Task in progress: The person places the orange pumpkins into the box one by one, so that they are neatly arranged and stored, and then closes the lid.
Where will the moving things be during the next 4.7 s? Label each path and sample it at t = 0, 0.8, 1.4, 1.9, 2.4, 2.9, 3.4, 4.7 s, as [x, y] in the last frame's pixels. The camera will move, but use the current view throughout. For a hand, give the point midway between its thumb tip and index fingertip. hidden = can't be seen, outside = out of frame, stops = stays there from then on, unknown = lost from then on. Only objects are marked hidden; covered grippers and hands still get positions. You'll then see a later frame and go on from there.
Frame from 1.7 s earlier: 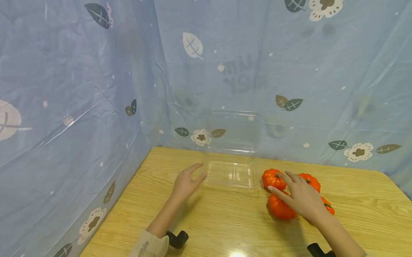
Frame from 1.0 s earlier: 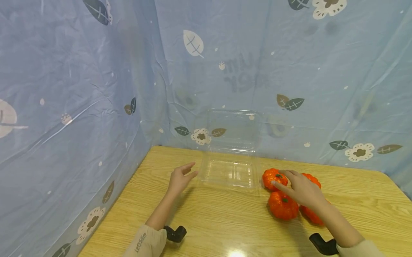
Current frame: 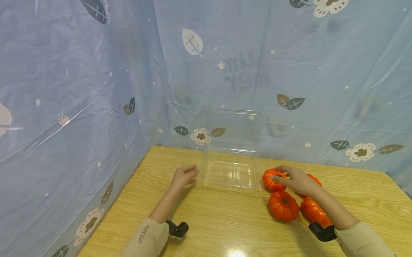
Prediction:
small orange pumpkin: [275, 181] [275, 181] [275, 181] [275, 181] [275, 181] [273, 181] [273, 180] [280, 171]
right hand: [275, 175] [274, 174] [273, 176] [273, 174] [272, 174] [272, 175] [271, 174] [277, 166]

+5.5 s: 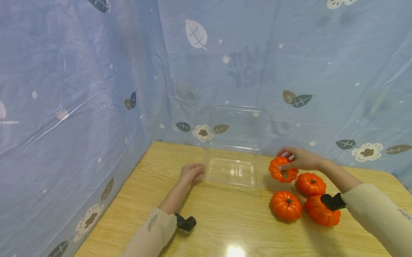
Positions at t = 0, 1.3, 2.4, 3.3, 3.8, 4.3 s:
small orange pumpkin: [283, 170] [244, 160] [223, 159] [218, 157] stops
right hand: [280, 164] [241, 155] [220, 155] [216, 154] [217, 151] [219, 151]

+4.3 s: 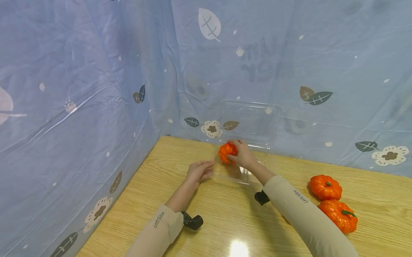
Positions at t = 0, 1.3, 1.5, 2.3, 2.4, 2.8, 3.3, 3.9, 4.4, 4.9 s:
right hand: [229, 149] [229, 148] [230, 147] [236, 146] [237, 147] [238, 157] [239, 165] [248, 171] [260, 175] [277, 178]

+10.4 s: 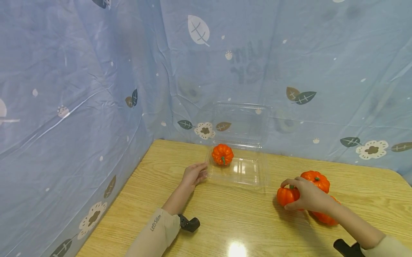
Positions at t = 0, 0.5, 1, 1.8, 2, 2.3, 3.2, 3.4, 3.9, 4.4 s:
orange pumpkin: [291, 198] [295, 199] [299, 196] [296, 192] [297, 188] [296, 187] [282, 181] [278, 179] [264, 176] [251, 176]
right hand: [285, 201] [288, 201] [292, 197] [289, 192] [290, 188] [289, 186] [276, 181] [272, 180] [259, 176] [247, 176]

